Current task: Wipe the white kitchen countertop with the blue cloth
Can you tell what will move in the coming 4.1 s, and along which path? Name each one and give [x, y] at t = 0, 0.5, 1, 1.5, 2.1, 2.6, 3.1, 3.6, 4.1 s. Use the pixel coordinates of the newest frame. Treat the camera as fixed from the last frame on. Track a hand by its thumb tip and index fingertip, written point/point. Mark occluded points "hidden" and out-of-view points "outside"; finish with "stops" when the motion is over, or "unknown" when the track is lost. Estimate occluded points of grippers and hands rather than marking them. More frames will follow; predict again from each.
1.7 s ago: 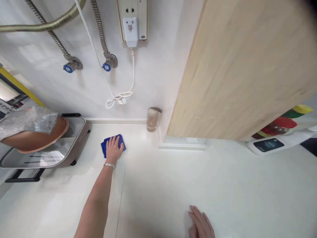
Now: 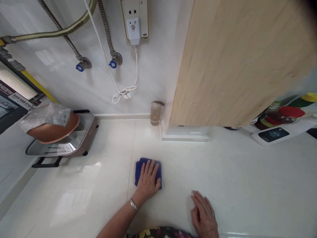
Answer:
blue cloth: [148, 174] [138, 148] [117, 150] [109, 173] [138, 200] [156, 180] [145, 152] [122, 144] [108, 156]
left hand: [157, 179]/[158, 165] [146, 149]/[144, 140] [124, 148]/[121, 141] [118, 168]/[113, 159] [146, 204]/[148, 188] [165, 188]/[167, 172] [153, 155]/[152, 145] [130, 143]/[127, 136] [116, 153]/[111, 146]

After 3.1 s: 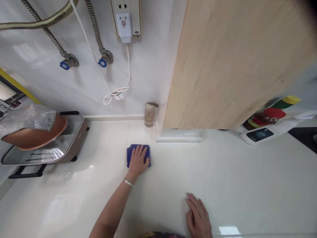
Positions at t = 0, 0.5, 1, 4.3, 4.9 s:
blue cloth: [139, 155] [115, 148] [99, 162] [73, 199] [100, 227]
left hand: [147, 158]/[146, 148] [123, 146]/[120, 139] [108, 158]/[103, 150] [85, 188]/[76, 181] [111, 213]/[101, 201]

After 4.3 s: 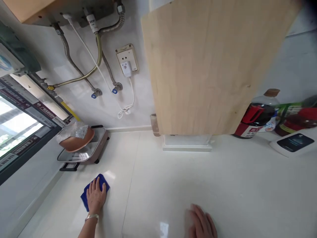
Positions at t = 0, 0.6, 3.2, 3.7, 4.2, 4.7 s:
blue cloth: [95, 192] [111, 217] [72, 184] [95, 189] [107, 224] [103, 236]
left hand: [103, 184]/[98, 178] [120, 208]/[113, 197] [80, 175]/[74, 174] [103, 184]/[100, 176] [113, 222]/[112, 206] [110, 225]/[107, 211]

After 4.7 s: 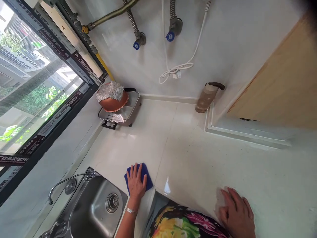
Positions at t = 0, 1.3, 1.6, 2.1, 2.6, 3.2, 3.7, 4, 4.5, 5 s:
blue cloth: [138, 179] [121, 137] [138, 142] [152, 175] [130, 185] [105, 159] [103, 145] [119, 138] [164, 142] [181, 174]
left hand: [143, 174]/[140, 164] [125, 132]/[121, 129] [144, 139]/[141, 132] [159, 172]/[156, 161] [134, 177]/[129, 169] [107, 151]/[102, 150] [106, 136]/[102, 136] [123, 132]/[118, 130] [171, 141]/[169, 132] [189, 177]/[193, 167]
right hand: [224, 206]/[224, 191] [224, 205]/[222, 189] [225, 205]/[223, 189] [225, 206]/[224, 190] [225, 206]/[224, 190] [225, 205]/[222, 188] [226, 204]/[221, 186] [226, 203]/[221, 187] [225, 201]/[221, 184] [226, 202]/[223, 186]

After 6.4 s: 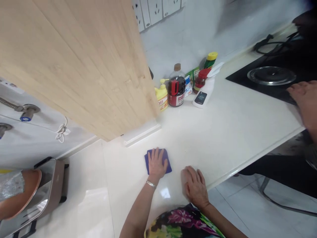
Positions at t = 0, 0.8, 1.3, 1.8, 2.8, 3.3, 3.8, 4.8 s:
blue cloth: [158, 161] [126, 163] [107, 183] [120, 179] [117, 152] [140, 182] [173, 180] [218, 146]
left hand: [165, 160]/[163, 150] [131, 158]/[128, 151] [112, 176]/[109, 169] [125, 174]/[123, 165] [123, 147]/[120, 142] [146, 177]/[143, 167] [171, 176]/[169, 163] [116, 192]/[109, 187]
right hand: [189, 183]/[184, 170] [189, 182]/[184, 170] [189, 182]/[184, 170] [189, 182]/[184, 171] [189, 181]/[184, 170] [189, 181]/[184, 170] [185, 180]/[181, 167] [209, 142]/[212, 134]

